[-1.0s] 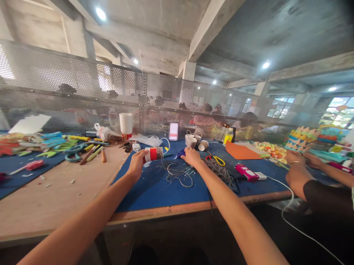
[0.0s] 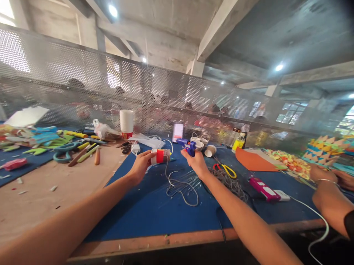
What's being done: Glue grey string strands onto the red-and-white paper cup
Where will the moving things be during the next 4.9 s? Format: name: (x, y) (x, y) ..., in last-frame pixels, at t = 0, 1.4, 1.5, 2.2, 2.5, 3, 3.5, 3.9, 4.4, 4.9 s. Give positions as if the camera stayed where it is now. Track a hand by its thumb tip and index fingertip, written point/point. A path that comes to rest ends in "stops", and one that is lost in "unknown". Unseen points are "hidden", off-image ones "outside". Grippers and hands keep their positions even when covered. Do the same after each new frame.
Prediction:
blue hot glue gun: hidden (176, 159) (176, 159) (176, 159) (176, 159) (176, 159) (177, 159) (177, 158) (178, 157) (186, 152)

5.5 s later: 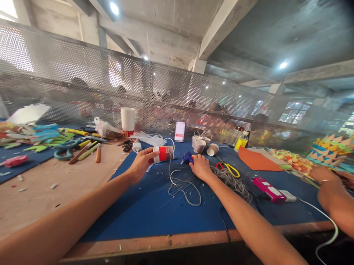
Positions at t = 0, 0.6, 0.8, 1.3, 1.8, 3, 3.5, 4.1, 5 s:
red-and-white paper cup: (163, 154) (165, 154) (167, 156) (171, 163) (173, 165) stops
left hand: (162, 151)/(163, 151) (165, 153)/(166, 151) (167, 156)/(169, 154) (172, 160)/(174, 160) (173, 163)/(175, 163) (173, 164)/(175, 165) stops
right hand: (191, 162)/(192, 157) (171, 165)/(172, 164) (175, 161)/(176, 163) (180, 156)/(178, 159) (180, 156)/(179, 158) (181, 157)/(181, 160) stops

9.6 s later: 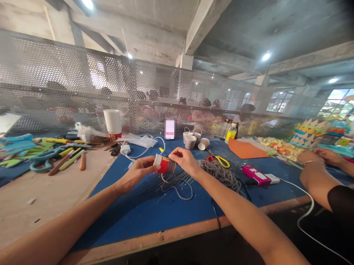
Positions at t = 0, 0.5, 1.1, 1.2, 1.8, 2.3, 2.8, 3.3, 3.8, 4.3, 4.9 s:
red-and-white paper cup: (164, 165) (164, 165) (164, 166) (164, 166) (164, 166) (164, 166) (159, 157) (159, 156) (157, 153) (155, 152) (154, 151)
left hand: (162, 167)/(166, 164) (162, 163)/(166, 162) (162, 164)/(166, 163) (162, 164)/(166, 163) (162, 164)/(166, 164) (161, 163)/(164, 165) (157, 156)/(160, 156) (156, 156)/(157, 157) (155, 155)/(157, 154) (154, 154)/(154, 154) (153, 154)/(154, 154)
right hand: (168, 156)/(171, 158) (168, 156)/(170, 158) (168, 156)/(170, 159) (168, 156)/(171, 159) (168, 156)/(171, 159) (169, 154)/(169, 158) (164, 157)/(166, 151) (165, 163)/(164, 149) (167, 158)/(169, 149) (168, 155)/(171, 160) (184, 161)/(186, 157)

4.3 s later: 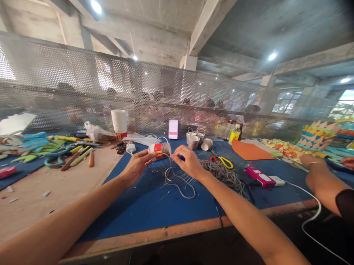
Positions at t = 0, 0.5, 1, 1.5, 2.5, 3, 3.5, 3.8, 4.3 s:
blue hot glue gun: (181, 157) (182, 155) (184, 143) (180, 146) (174, 152) (172, 154) stops
left hand: (158, 153)/(158, 153) (158, 153)/(158, 153) (153, 149)/(153, 149) (152, 149)/(152, 149) (153, 149)/(153, 150) stops
right hand: (172, 155)/(174, 159) (187, 161)/(189, 157) (182, 146)/(185, 143) (175, 151)/(176, 153) (171, 156)/(174, 158) (169, 159)/(175, 160) stops

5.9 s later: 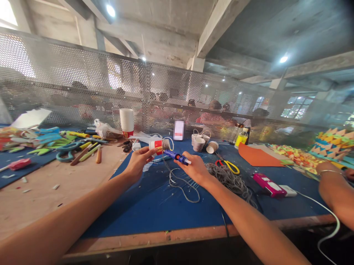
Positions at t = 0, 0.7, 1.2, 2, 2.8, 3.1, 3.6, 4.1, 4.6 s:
red-and-white paper cup: (159, 146) (160, 148) (161, 148) (164, 149) (164, 150) (162, 151) (164, 151) (169, 158) (171, 161)
blue hot glue gun: (178, 157) (179, 156) (180, 155) (184, 151) (187, 156) stops
left hand: (160, 149)/(159, 149) (161, 150)/(161, 150) (161, 150)/(161, 152) (164, 153)/(164, 153) (163, 154)/(163, 153) (162, 151)/(162, 151) (164, 153)/(165, 151) (171, 158)/(170, 157) (171, 161)/(173, 161)
right hand: (175, 161)/(182, 162) (176, 160)/(182, 161) (176, 159)/(183, 160) (179, 155)/(184, 156) (192, 162)/(192, 156) (184, 157)/(183, 154) (167, 168)/(167, 167) (175, 157)/(173, 158) (176, 155)/(176, 157)

